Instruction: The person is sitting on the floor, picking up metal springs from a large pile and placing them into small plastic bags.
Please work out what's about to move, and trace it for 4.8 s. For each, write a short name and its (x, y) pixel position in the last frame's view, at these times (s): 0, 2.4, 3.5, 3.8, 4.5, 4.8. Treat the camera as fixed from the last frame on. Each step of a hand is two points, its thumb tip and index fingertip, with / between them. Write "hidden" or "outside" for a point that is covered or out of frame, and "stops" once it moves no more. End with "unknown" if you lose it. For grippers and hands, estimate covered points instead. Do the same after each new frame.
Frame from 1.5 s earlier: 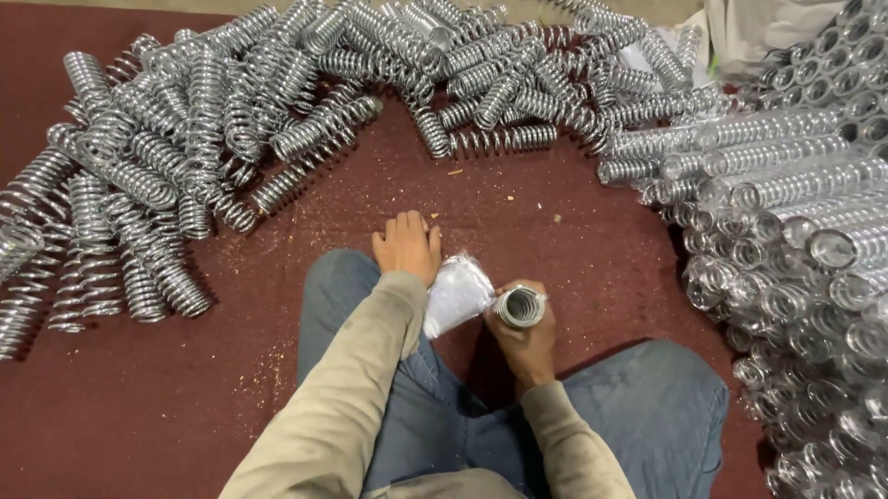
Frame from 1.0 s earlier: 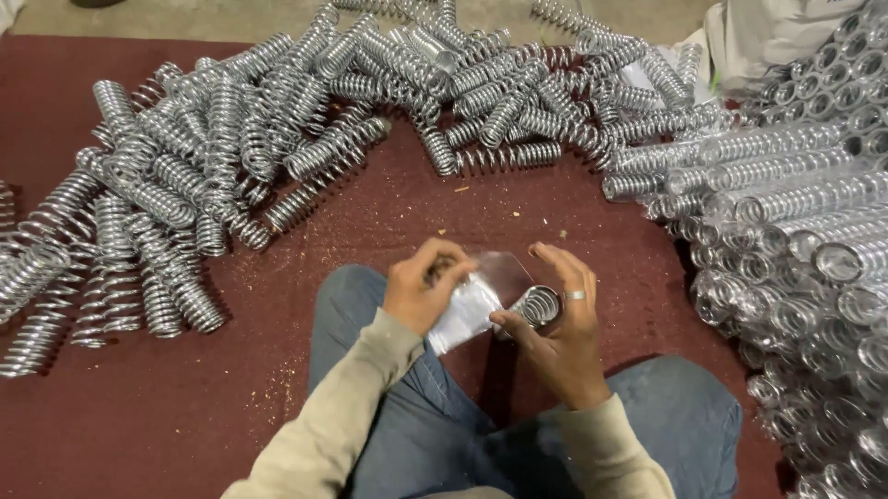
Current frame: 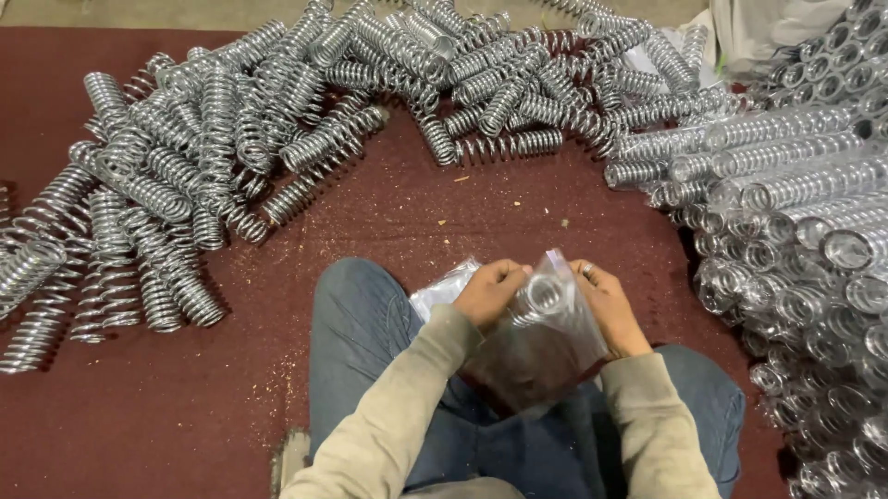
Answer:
chrome coil spring: (538, 299) outside hidden hidden hidden hidden
chrome coil spring: (185, 287) (201, 255) (540, 303) (540, 303) (540, 303) (528, 317)
small clear plastic bag: (538, 340) outside hidden hidden hidden hidden
small clear plastic bag: hidden hidden (505, 271) (500, 382) (515, 348) (520, 325)
left hand: (527, 275)/(526, 287) (214, 263)/(195, 278) (482, 245)/(492, 237) (513, 328)/(512, 336) (520, 287)/(522, 295) (497, 307)/(488, 312)
right hand: (563, 282)/(554, 285) outside (510, 279)/(550, 237) (568, 318)/(564, 315) (554, 295)/(549, 296) (528, 322)/(530, 309)

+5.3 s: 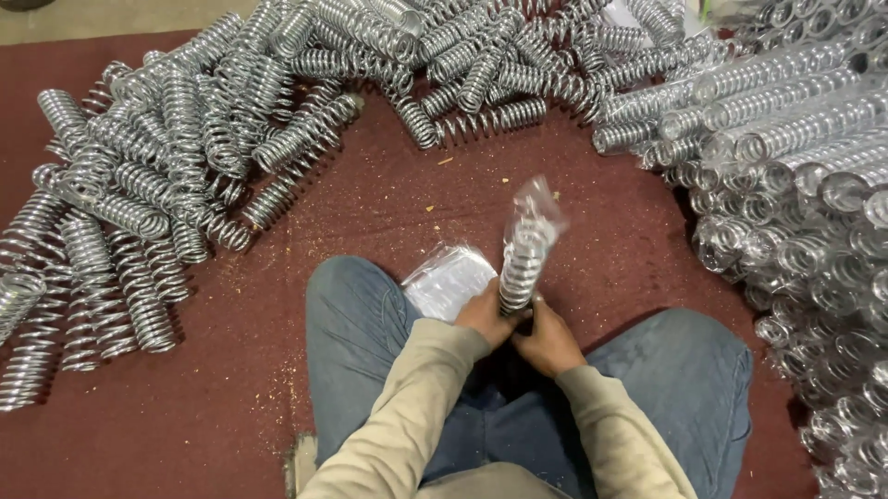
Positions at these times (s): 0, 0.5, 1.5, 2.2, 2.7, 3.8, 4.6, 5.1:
chrome coil spring: (523, 266) (515, 323) outside hidden hidden hidden hidden hidden
chrome coil spring: (218, 226) (218, 226) (214, 220) (525, 285) (532, 301) (524, 288) stops
small clear plastic bag: (527, 249) (517, 320) outside hidden hidden hidden hidden hidden
small clear plastic bag: hidden hidden hidden hidden (447, 265) (492, 391) (525, 374) (521, 296)
left hand: (531, 312)/(506, 281) (542, 331)/(537, 293) (257, 244)/(185, 225) (472, 342)/(490, 261) (419, 258)/(415, 247) (478, 359)/(481, 361) (501, 300)/(502, 308) (487, 292)/(485, 298)
right hand: (520, 329)/(524, 291) (530, 319)/(524, 307) (789, 130)/(819, 104) (564, 241)/(529, 231) (536, 264)/(527, 277) (539, 346)/(533, 351) (548, 300)/(546, 302) (526, 306)/(525, 285)

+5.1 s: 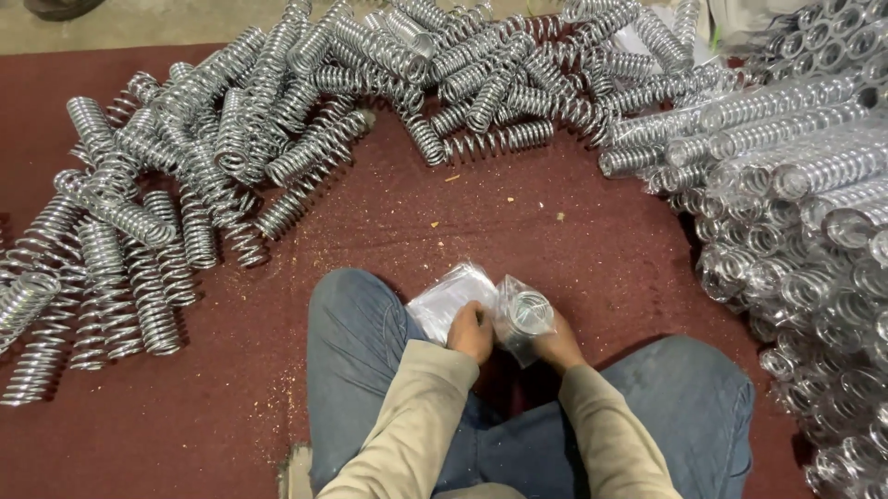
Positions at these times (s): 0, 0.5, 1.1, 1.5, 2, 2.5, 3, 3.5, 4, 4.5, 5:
chrome coil spring: (524, 316) (523, 302) (518, 353) (517, 376) outside hidden hidden hidden hidden hidden hidden
chrome coil spring: (240, 233) (240, 233) (240, 233) (240, 233) (228, 216) (316, 230) (535, 301) stops
small clear plastic bag: (523, 319) (526, 293) (519, 352) (515, 372) outside hidden hidden hidden hidden hidden hidden
small clear plastic bag: hidden hidden hidden hidden hidden hidden (466, 291) (473, 281) (536, 415) (527, 428) (527, 343)
left hand: (489, 313)/(488, 319) (527, 340)/(509, 310) (539, 345)/(548, 334) (554, 408)/(543, 370) (275, 250)/(230, 218) (338, 251)/(314, 227) (449, 284)/(434, 265) (466, 245)/(477, 238) (540, 369)/(540, 379) (521, 364)/(528, 393) (514, 310)/(523, 308)
right hand: (528, 329)/(528, 307) (524, 354)/(522, 332) (527, 369)/(524, 357) (542, 367)/(518, 350) (867, 161)/outside (594, 283)/(597, 236) (499, 307)/(513, 289) (504, 280)/(533, 237) (578, 331)/(573, 345) (558, 352)/(556, 369) (548, 258)/(558, 273)

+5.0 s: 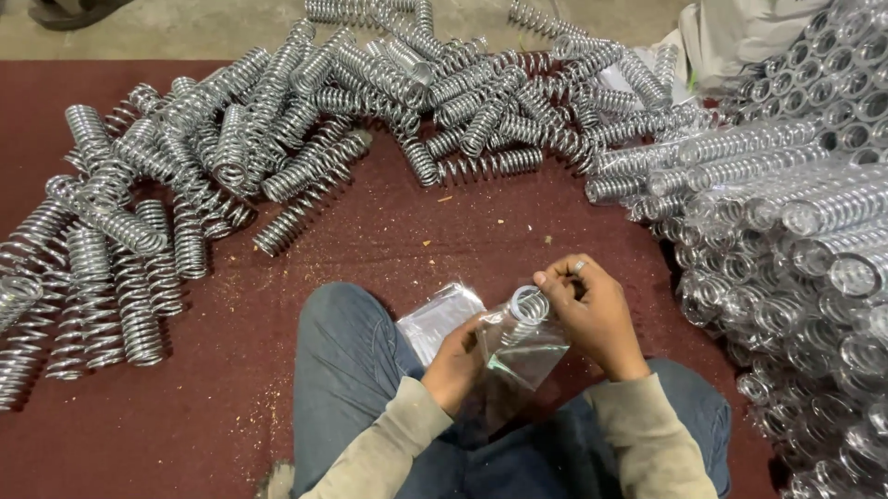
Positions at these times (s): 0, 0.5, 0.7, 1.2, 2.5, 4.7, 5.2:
chrome coil spring: (520, 315) (523, 317) (519, 320) (518, 314) (741, 256) hidden hidden
chrome coil spring: (294, 218) (294, 218) (294, 218) (294, 218) (309, 202) hidden hidden
small clear plastic bag: (516, 360) (532, 348) (538, 315) (523, 308) (733, 252) hidden hidden
left hand: (504, 328)/(513, 326) (501, 344)/(502, 346) (489, 351)/(488, 347) (517, 354)/(510, 320) (320, 230)/(280, 212) unknown
right hand: (538, 278)/(547, 293) (529, 308)/(519, 299) (532, 312)/(525, 303) (519, 365)/(516, 338) (780, 319)/(786, 272) unknown

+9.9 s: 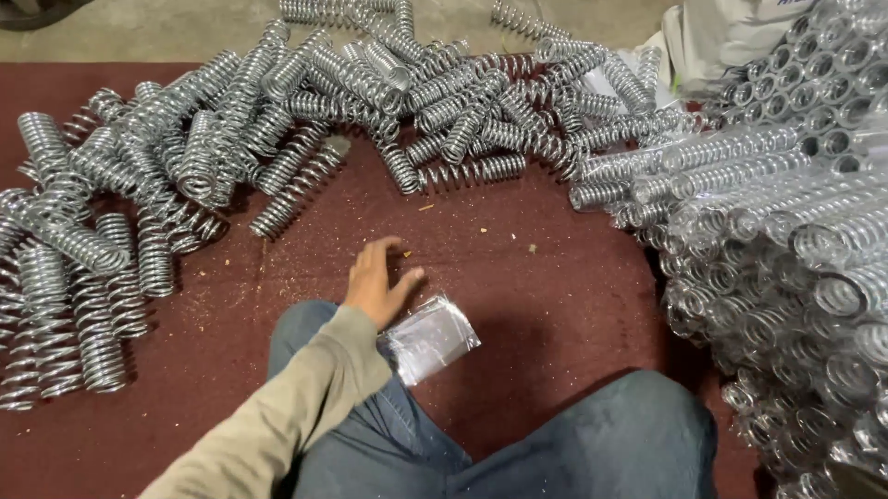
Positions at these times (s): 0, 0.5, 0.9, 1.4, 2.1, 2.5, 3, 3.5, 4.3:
chrome coil spring: (472, 173) (472, 173) (479, 175) (498, 285) (505, 355) (502, 360) (502, 360) (502, 360) (506, 350)
small clear plastic bag: hidden hidden hidden hidden (429, 323) (425, 311) (472, 481) (469, 454) (505, 338)
left hand: (422, 275)/(400, 244) (445, 219)/(440, 188) (424, 206)/(434, 187) (506, 327)/(507, 308) (396, 313)/(403, 314) (397, 297)/(413, 277) (493, 436)/(499, 413) (476, 367)/(481, 371) (470, 351)/(471, 339)

